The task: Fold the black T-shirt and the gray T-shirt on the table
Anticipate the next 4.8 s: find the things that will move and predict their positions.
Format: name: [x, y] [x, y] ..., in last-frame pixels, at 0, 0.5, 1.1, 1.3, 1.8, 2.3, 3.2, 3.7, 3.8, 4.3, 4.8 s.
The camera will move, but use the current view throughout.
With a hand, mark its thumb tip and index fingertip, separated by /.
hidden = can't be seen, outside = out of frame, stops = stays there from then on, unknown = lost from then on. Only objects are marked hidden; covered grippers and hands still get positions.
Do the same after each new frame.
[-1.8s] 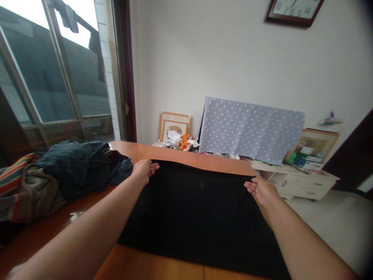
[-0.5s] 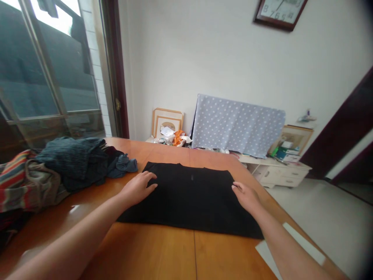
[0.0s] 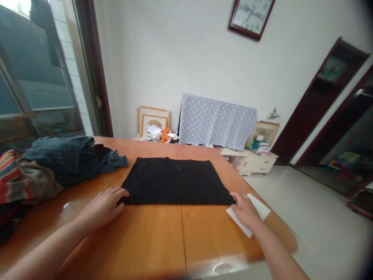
black T-shirt: [176, 182] [177, 183] [172, 230] [174, 229] [177, 203] [177, 198] [180, 196] [177, 195] [177, 196] [175, 175] [178, 218]
left hand: [123, 205]/[129, 198] [123, 200]/[126, 202] outside/[76, 279] [76, 261]/[86, 254] [120, 186]/[118, 188] [134, 177]/[131, 179] [131, 176]/[129, 172] [124, 196]/[128, 191] [123, 196]/[125, 194] [104, 165]/[102, 161] [80, 147]/[79, 142]
right hand: [236, 206]/[231, 195] [233, 204]/[228, 202] [269, 258]/[265, 258] [267, 244]/[259, 242] [233, 185]/[230, 186] [221, 181]/[220, 180] [220, 182]/[221, 177] [224, 191]/[220, 189] [226, 189]/[224, 189] [250, 165]/[251, 160] [270, 150]/[272, 144]

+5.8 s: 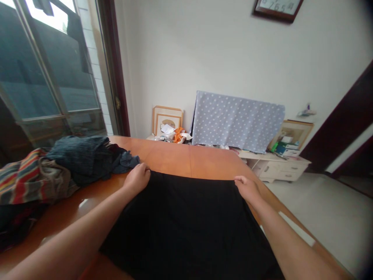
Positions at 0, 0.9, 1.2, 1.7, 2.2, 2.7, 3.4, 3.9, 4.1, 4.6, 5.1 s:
black T-shirt: [191, 227] [192, 224] [192, 224] [188, 217] [188, 214] [189, 211] [187, 214] [187, 199] [188, 200] [188, 197] [193, 202]
left hand: [150, 171]/[150, 170] [110, 197]/[113, 194] [116, 229]/[122, 217] [111, 257]/[126, 240] [114, 256]/[128, 245] [118, 244]/[121, 245] [107, 250]/[121, 241] [143, 189]/[146, 191] [148, 188]/[146, 188] [152, 177]/[148, 182] [140, 189]/[137, 184]
right hand: [236, 180]/[233, 179] [241, 204]/[239, 197] [246, 228]/[245, 214] [288, 255]/[277, 242] outside/[253, 267] [263, 267]/[254, 259] [268, 261]/[262, 260] [234, 194]/[232, 196] [232, 190]/[229, 194] [234, 192]/[231, 188] [235, 196]/[233, 189]

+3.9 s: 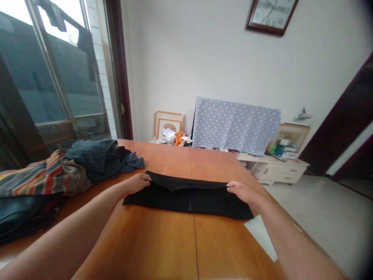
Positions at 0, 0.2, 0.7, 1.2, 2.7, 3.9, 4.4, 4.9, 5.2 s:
left hand: [149, 186]/[151, 187] [152, 185]/[151, 186] [156, 175]/[152, 181] [146, 185]/[142, 182] [160, 185]/[159, 180] [145, 175]/[144, 176] [146, 185]/[138, 188] [146, 181]/[139, 184] [144, 185]/[139, 187]

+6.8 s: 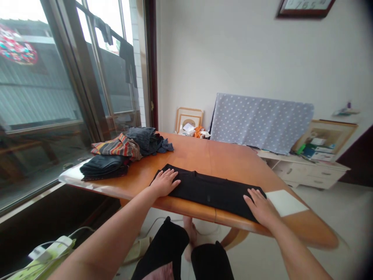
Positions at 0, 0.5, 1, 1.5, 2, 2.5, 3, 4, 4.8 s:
left hand: [180, 182]/[178, 173] [176, 176]/[174, 173] [173, 167]/[167, 171] [162, 167]/[163, 166] [178, 181]/[178, 172] [179, 181]/[178, 172] [179, 181]/[178, 172] [177, 174]/[179, 172] [176, 171]/[175, 171]

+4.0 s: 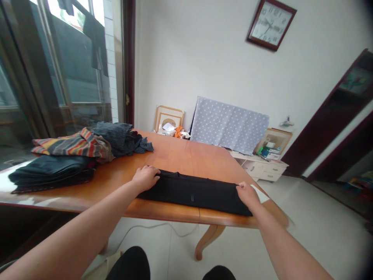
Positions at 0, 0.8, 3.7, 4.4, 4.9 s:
black T-shirt: [192, 192] [193, 191] hidden [185, 189] [184, 190]
left hand: [159, 177]/[160, 174] [157, 173]/[156, 174] [168, 193]/[163, 178] stops

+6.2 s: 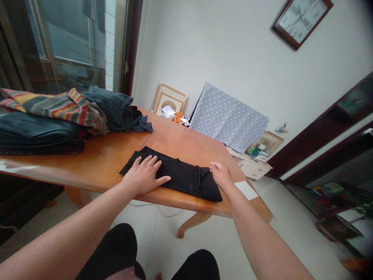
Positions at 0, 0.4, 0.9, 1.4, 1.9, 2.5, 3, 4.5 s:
right hand: [212, 165]/[208, 165] [196, 176]/[196, 169] [193, 173]/[195, 168] [207, 171]/[208, 169] [200, 173]/[198, 169] [215, 174]/[212, 178] [223, 202]/[220, 196] [224, 202]/[222, 201]

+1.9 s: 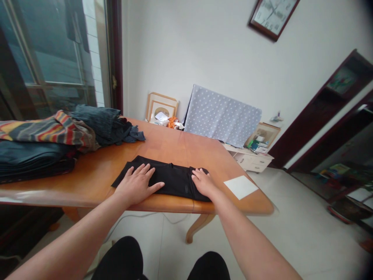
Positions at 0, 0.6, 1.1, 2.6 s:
right hand: [195, 175]/[193, 171] [209, 174]/[207, 177] [220, 200]/[217, 195] [221, 201]/[219, 200]

